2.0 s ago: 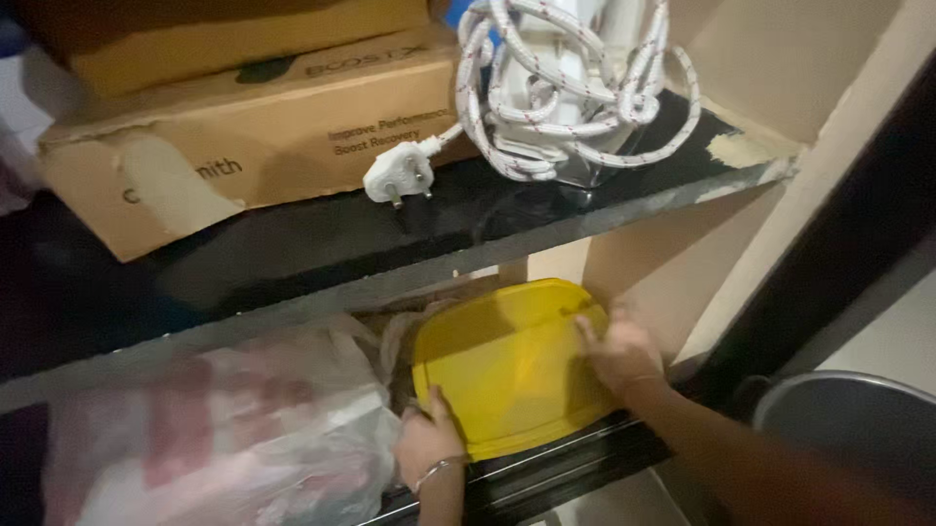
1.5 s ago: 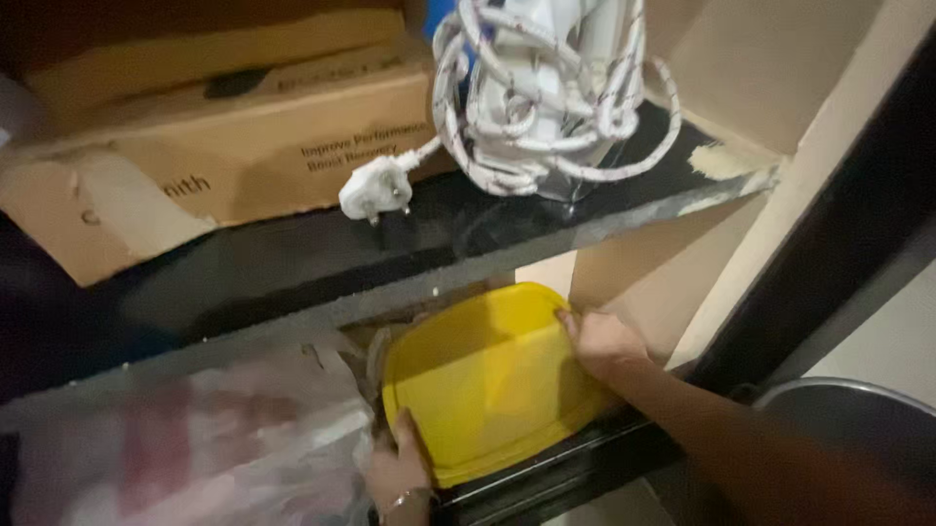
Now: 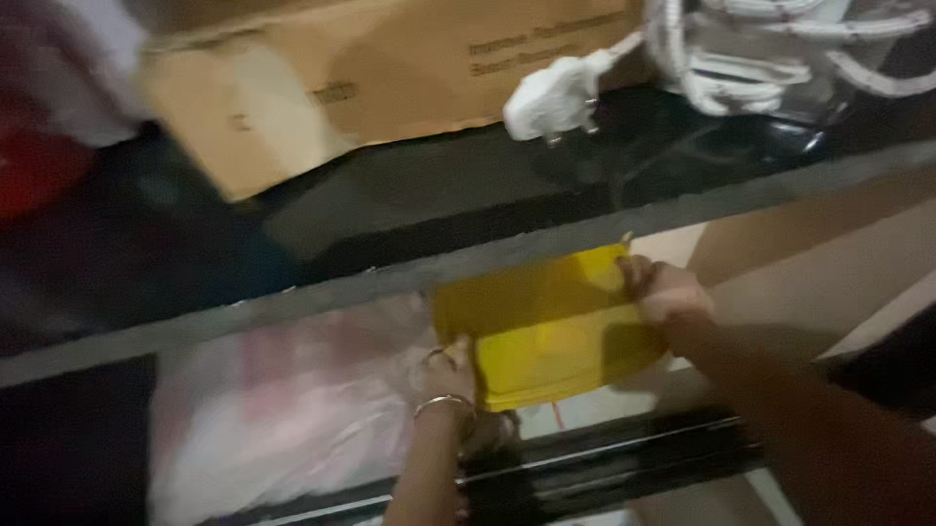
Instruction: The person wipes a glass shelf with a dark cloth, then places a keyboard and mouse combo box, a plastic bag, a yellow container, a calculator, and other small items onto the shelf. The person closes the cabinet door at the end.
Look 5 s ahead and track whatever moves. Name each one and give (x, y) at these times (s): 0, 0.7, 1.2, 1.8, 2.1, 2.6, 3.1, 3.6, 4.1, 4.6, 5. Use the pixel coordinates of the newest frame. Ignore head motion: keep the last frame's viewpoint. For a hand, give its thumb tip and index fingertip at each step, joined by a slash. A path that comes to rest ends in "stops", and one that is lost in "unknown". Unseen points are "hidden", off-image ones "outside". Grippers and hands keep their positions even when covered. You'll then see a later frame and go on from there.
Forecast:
yellow-lidded plastic container: (548, 324) (556, 307) stops
translucent plastic bag with red contents: (292, 409) (200, 397) (249, 375) (273, 402) stops
keyboard and mouse combo box: hidden outside outside outside outside outside (211, 445) (305, 301) (384, 267) (412, 260) (412, 260)
left hand: (467, 342)/(457, 377) (257, 477)/(201, 413) (279, 454)/(228, 406) outside outside outside outside (18, 348)/(53, 334) (221, 375)/(216, 352) (136, 476)/(41, 404) outside
right hand: (625, 269)/(640, 279) (332, 474)/(350, 363) (345, 445)/(375, 354) (496, 507)/(533, 440) outside outside (512, 488)/(485, 323) (553, 309)/(489, 257) (553, 282)/(486, 236) (448, 346)/(508, 225) outside/(278, 391)

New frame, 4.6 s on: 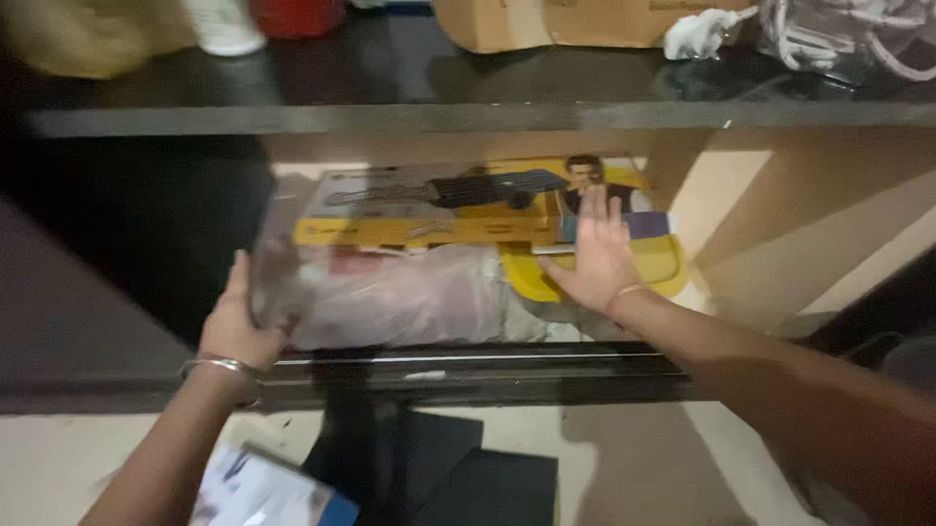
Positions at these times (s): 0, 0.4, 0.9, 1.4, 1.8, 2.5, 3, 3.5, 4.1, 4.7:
black flashlight with orange ring: hidden hidden outside outside outside (423, 462) (637, 375) (663, 318) (673, 328) (663, 318)
left hand: (292, 322)/(232, 258) (182, 451)/(79, 353) outside/(145, 524) outside outside (291, 415)/(287, 414) (546, 361)/(531, 346) (514, 374)/(490, 345) (484, 402)/(465, 358) outside/(399, 487)
right hand: (536, 258)/(593, 180) (450, 339)/(516, 208) outside/(476, 403) outside/(470, 457) outside/(459, 430) (510, 375)/(496, 387) (713, 449)/(717, 408) (698, 342)/(684, 304) (639, 384)/(619, 349) outside

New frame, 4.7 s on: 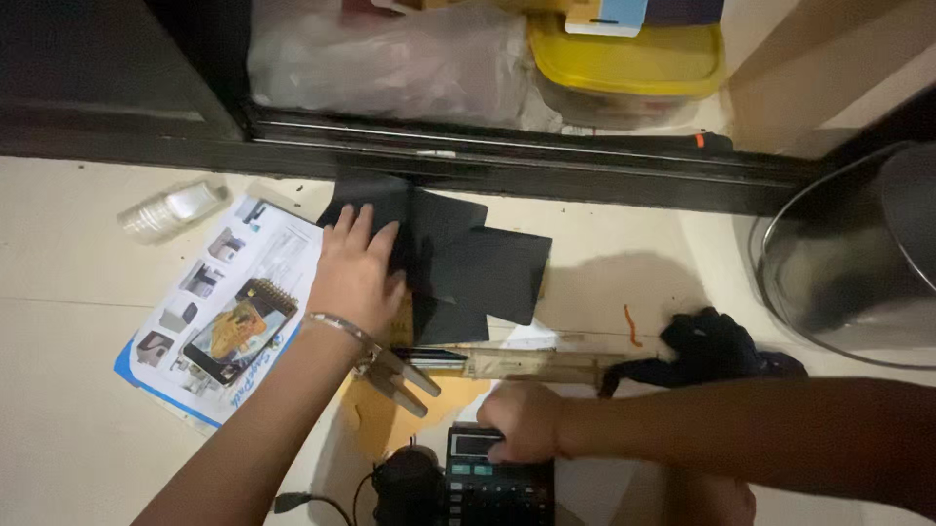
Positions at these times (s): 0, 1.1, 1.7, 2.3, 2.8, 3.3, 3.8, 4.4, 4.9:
black calculator: (500, 476) (813, 56) (781, 69) (749, 56) (786, 69) stops
black computer mouse: (409, 485) hidden hidden hidden hidden hidden (400, 189) outside outside
left hand: (397, 280)/(390, 224) (514, 153)/(501, 77) (524, 172)/(504, 131) (489, 150)/(483, 90) (353, 206)/(324, 128) (286, 297)/(254, 233) (312, 202)/(275, 121) (507, 125)/(505, 24) (521, 131)/(516, 86)
right hand: (489, 463)/(490, 435) (847, 44)/(849, 45) (811, 64)/(808, 50) (766, 62)/(781, 7) (473, 176)/(479, 71) (378, 467)/(368, 465) (435, 223)/(403, 148) (828, 8)/outside outside

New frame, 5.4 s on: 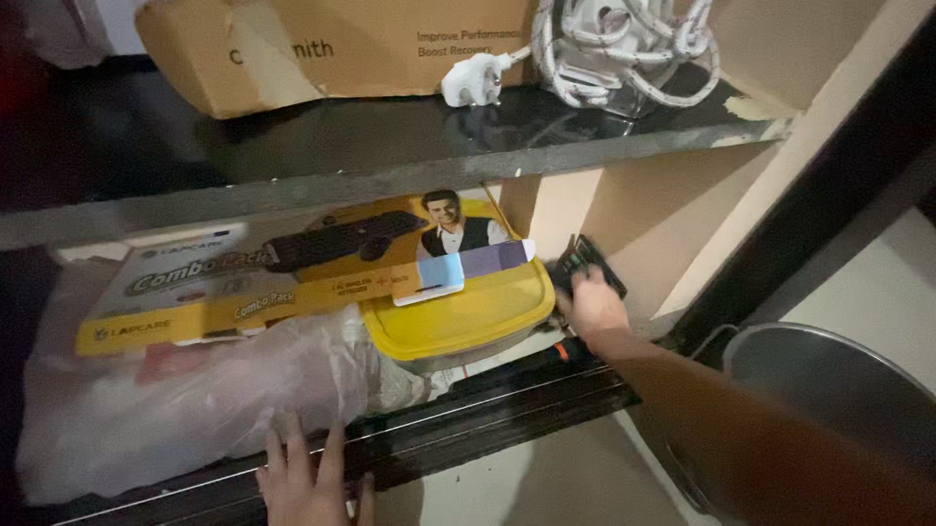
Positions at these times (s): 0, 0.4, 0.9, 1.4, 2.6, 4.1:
black computer mouse: (567, 281) (545, 330) hidden hidden hidden hidden
paper-wrapped bundle of long blades and rods: hidden hidden hidden hidden outside (507, 525)
left hand: (364, 482)/(339, 424) (360, 491)/(333, 423) (328, 516)/(303, 441) outside outside outside
right hand: (557, 298)/(579, 289) (554, 328)/(553, 318) (539, 324)/(560, 268) outside outside outside

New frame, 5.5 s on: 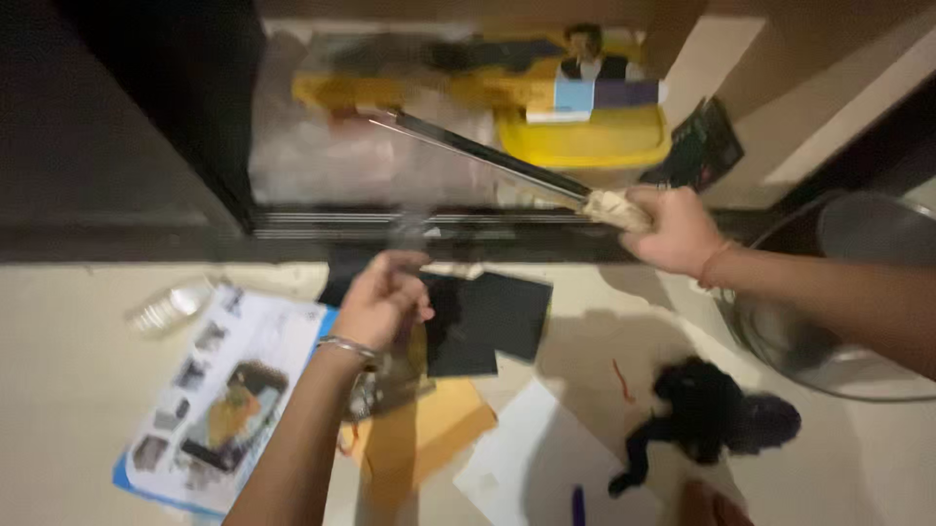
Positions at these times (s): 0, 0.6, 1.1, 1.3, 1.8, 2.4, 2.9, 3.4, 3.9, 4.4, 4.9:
paper-wrapped bundle of long blades and rods: (585, 199) (512, 242) (541, 262) (575, 221) (667, 161) (652, 151) (649, 153) (635, 177) (652, 166) stops
clear plastic ruler: (414, 237) (500, 243) (424, 226) (426, 229) (562, 186) hidden hidden hidden hidden hidden hidden
black sandpaper sheets: (461, 314) (461, 314) (461, 314) (461, 314) (461, 314) (461, 314) (461, 314) (461, 314) (473, 298) (470, 326) (476, 276)
left hand: (418, 289)/(424, 268) (477, 262)/(488, 233) (456, 250)/(455, 219) (398, 207)/(426, 209) (510, 173)/(507, 195) (530, 199)/(516, 185) (538, 197)/(522, 176) (475, 214)/(471, 193) (385, 267)/(377, 243) (424, 314)/(348, 279) (408, 285)/(377, 292)
right hand: (625, 233)/(621, 206) (509, 298)/(525, 290) (566, 317)/(575, 296) (582, 282)/(584, 248) (606, 225)/(613, 193) (628, 191)/(629, 169) (631, 196)/(628, 175) (633, 207)/(626, 200) (524, 257)/(533, 241) (517, 347)/(548, 296) (556, 237)/(542, 229)

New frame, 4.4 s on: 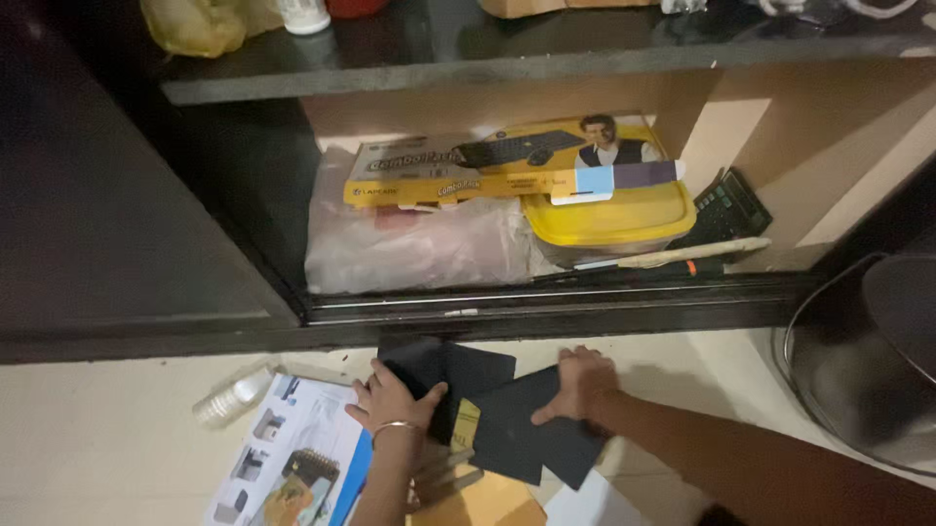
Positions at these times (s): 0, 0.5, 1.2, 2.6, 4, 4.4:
black sandpaper sheets: (490, 409) (492, 369) (413, 334) (308, 134) (232, 141) (232, 141)
metal plier-style nutcracker: (436, 479) (436, 479) hidden hidden (390, 454) (408, 428)
left hand: (445, 393)/(370, 362) (427, 367)/(398, 373) (398, 282)/(446, 261) (276, 295)/(278, 286) (273, 338)/(208, 262) (265, 324)/(210, 247)
right hand: (538, 425)/(566, 367) (566, 324)/(552, 312) (471, 262)/(453, 254) (343, 136)/(362, 143) (410, 471)/(386, 410) (436, 436)/(419, 416)

